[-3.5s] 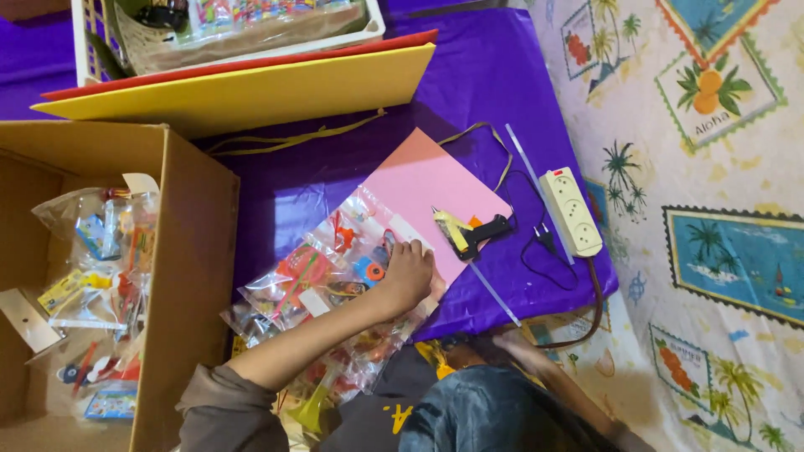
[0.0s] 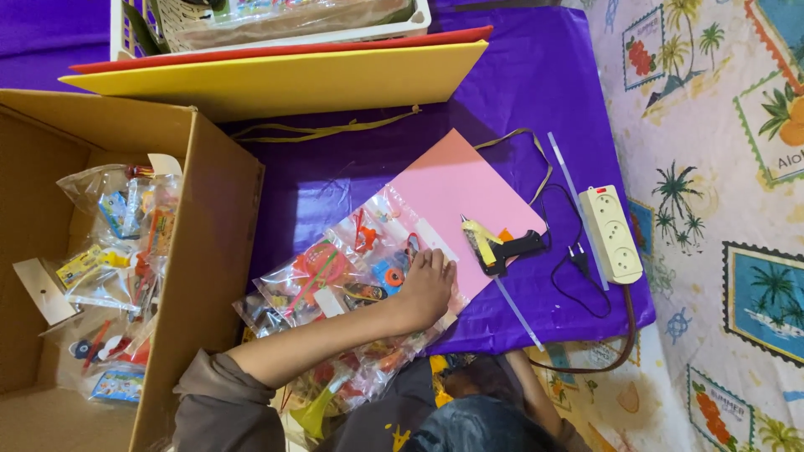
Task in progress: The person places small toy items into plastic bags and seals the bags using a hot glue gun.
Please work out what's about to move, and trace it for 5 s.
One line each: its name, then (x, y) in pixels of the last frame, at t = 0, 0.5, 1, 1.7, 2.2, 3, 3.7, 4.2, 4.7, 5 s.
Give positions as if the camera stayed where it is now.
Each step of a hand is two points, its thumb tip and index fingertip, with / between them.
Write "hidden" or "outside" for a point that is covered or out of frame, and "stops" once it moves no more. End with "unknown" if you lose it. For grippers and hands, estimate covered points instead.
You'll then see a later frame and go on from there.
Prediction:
small crumpled green paper: hidden hidden hidden hidden (440, 316) outside outside stops
left hand: (445, 297)/(451, 265) (448, 293)/(454, 264) (449, 292)/(454, 265) (460, 298)/(452, 275) (430, 326)/(432, 290) outside (265, 393)/(242, 391) (190, 398)/(172, 389) (158, 415)/(138, 424) (150, 422)/(134, 423)

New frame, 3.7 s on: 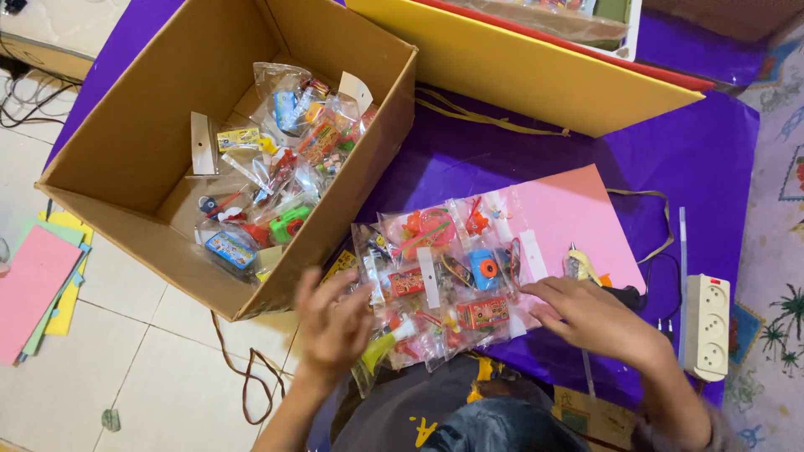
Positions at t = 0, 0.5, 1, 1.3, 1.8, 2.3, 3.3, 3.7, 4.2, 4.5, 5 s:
open cardboard box: (239, 151) (239, 151) (239, 151) (239, 151) (239, 151) (239, 151) (239, 151) (239, 151) (263, 171) (264, 168) (276, 166)
left hand: (373, 299)/(365, 286) (318, 272)/(316, 256) (279, 275)/(264, 273) (280, 274)/(272, 269) (419, 258)/(426, 249) (448, 273)/(456, 261) (241, 277)/(244, 265) (243, 285)/(256, 298) (247, 297)/(276, 304) (277, 303)/(289, 297) (287, 312)/(296, 297)
right hand: (532, 311)/(518, 290) (434, 243)/(422, 230) (360, 182)/(333, 165) (406, 161)/(386, 149) (551, 235)/(540, 219) (541, 275)/(528, 245) (527, 247)/(516, 223) (433, 204)/(414, 195) (300, 162)/(279, 170) (277, 181)/(278, 185) (259, 196)/(254, 194)

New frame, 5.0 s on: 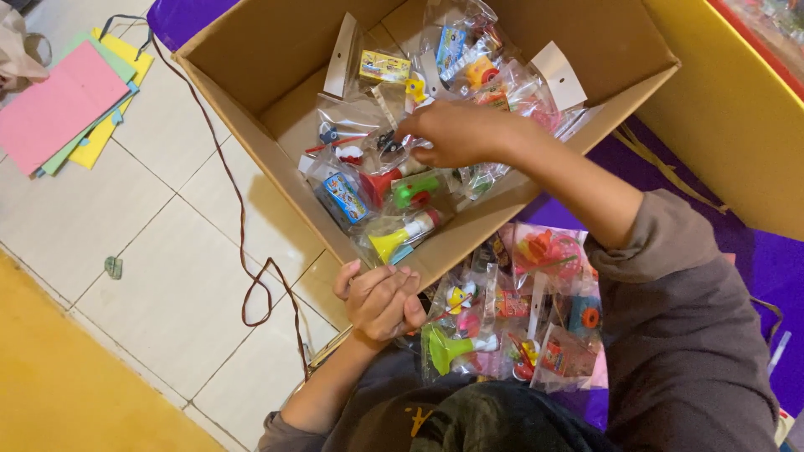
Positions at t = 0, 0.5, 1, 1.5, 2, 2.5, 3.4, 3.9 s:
open cardboard box: (415, 113) (417, 124) (422, 134) (426, 137) (433, 147) (387, 149) (409, 151) (400, 142)
bagged green toy camera: (416, 190) (416, 190) (416, 190) (416, 190) (419, 198) (509, 165) (478, 194) (463, 208)
clear bag with red and black toy pack: (389, 143) (389, 143) (389, 143) (389, 143) (389, 143) hidden hidden (437, 196)
left hand: (415, 300)/(421, 283) (422, 313)/(426, 292) (434, 330)/(438, 304) (437, 332)/(441, 306) (433, 330)/(441, 305) (427, 324)/(434, 300) (453, 342)/(456, 316) (402, 310)/(424, 300)
right hand: (415, 154)/(401, 145) (450, 162)/(429, 152) (459, 175)/(433, 161) (450, 183)/(431, 163) (424, 201)/(426, 187) (535, 146)/(517, 126) (421, 194)/(408, 180) (444, 195)/(435, 186)

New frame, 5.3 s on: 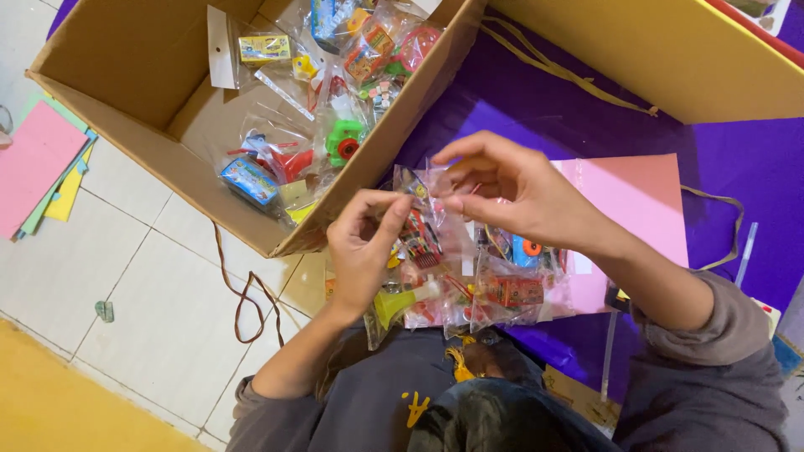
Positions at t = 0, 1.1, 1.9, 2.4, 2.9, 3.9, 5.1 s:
clear bag with red and black toy pack: (422, 230) (427, 217) (429, 223) (428, 222) (446, 239) (440, 251) (446, 257)
left hand: (405, 206)/(408, 203) (403, 198)/(401, 194) (401, 196)/(400, 195) (400, 198)/(400, 196) (442, 217)/(441, 208) (448, 225)/(455, 219) (453, 237)/(453, 222)
right hand: (451, 211)/(434, 171) (457, 218)/(450, 219) (465, 224)/(454, 234) (466, 213)/(450, 230) (464, 222)/(455, 216) (467, 220)/(455, 216) (454, 256)/(467, 248)

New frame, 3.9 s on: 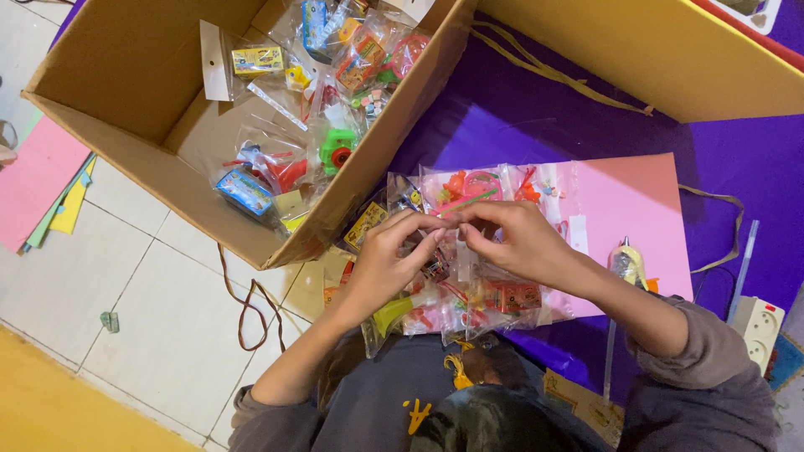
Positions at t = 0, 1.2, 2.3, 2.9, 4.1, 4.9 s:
left hand: (442, 233)/(448, 226) (447, 244)/(447, 229) (429, 219)/(428, 222) (425, 212)/(423, 219) (438, 221)/(432, 230) (436, 225)/(429, 235)
right hand: (462, 227)/(450, 223) (450, 262)/(463, 254) (457, 264)/(463, 278) (461, 261)/(455, 267) (477, 258)/(467, 253) (464, 263)/(448, 248)

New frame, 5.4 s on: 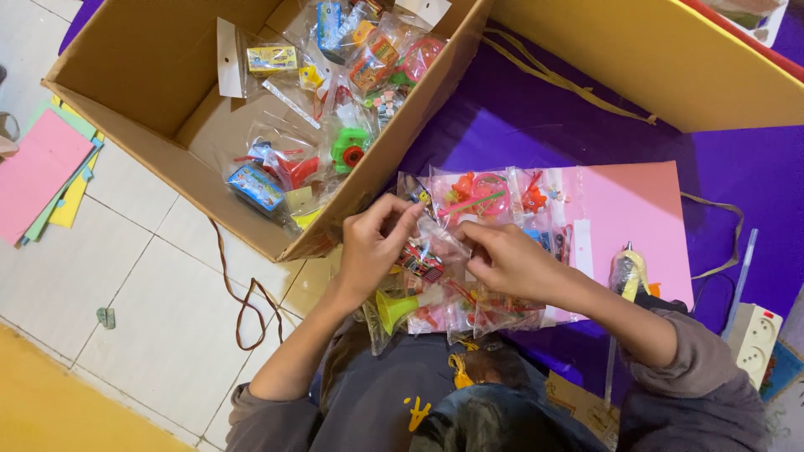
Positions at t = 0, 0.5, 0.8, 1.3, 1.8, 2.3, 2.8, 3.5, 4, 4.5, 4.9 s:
clear bag with red and black toy pack: (425, 257) (443, 272) (450, 276) (455, 273) (479, 293) (507, 296) (538, 291) (544, 278) (545, 273) (534, 245) (539, 241)
left hand: (426, 209)/(422, 221) (456, 229)/(451, 233) (453, 225)/(456, 233) (455, 230)/(459, 239) (500, 254)/(499, 253) (532, 263)/(530, 252) (548, 268)/(549, 257) (543, 323)/(569, 277) (547, 306)/(564, 231) (558, 268)/(549, 207) (555, 262)/(547, 221)
right hand: (474, 260)/(459, 247) (465, 257)/(465, 257) (471, 263)/(469, 260) (480, 280)/(476, 279) (503, 293)/(496, 275) (527, 289)/(520, 289) (561, 285)/(557, 256) (566, 279)/(577, 241) (568, 284)/(577, 240) (686, 336)/(677, 300) (664, 344)/(669, 302)

